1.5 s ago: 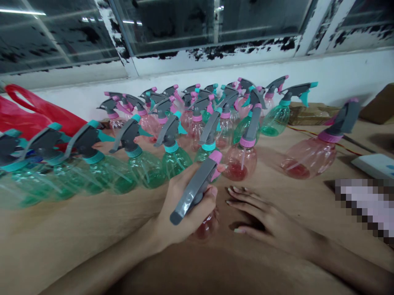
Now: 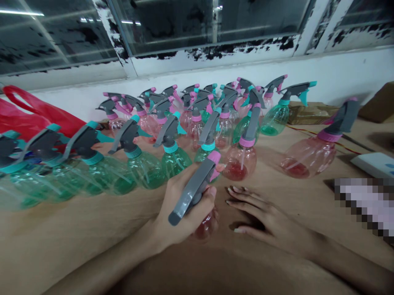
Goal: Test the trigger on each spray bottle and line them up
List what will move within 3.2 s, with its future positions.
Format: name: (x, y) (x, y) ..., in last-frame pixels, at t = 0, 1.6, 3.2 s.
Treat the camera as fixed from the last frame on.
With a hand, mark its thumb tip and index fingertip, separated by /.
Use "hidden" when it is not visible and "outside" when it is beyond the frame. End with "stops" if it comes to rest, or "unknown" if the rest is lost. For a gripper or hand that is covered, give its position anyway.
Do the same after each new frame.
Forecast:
pink spray bottle with gray head: (199, 202) (200, 202) (209, 208)
left hand: (209, 190)/(212, 192) (218, 199)/(228, 173) (234, 194)/(231, 170)
right hand: (240, 231)/(228, 204) (240, 231)/(227, 204) (241, 243)/(231, 196)

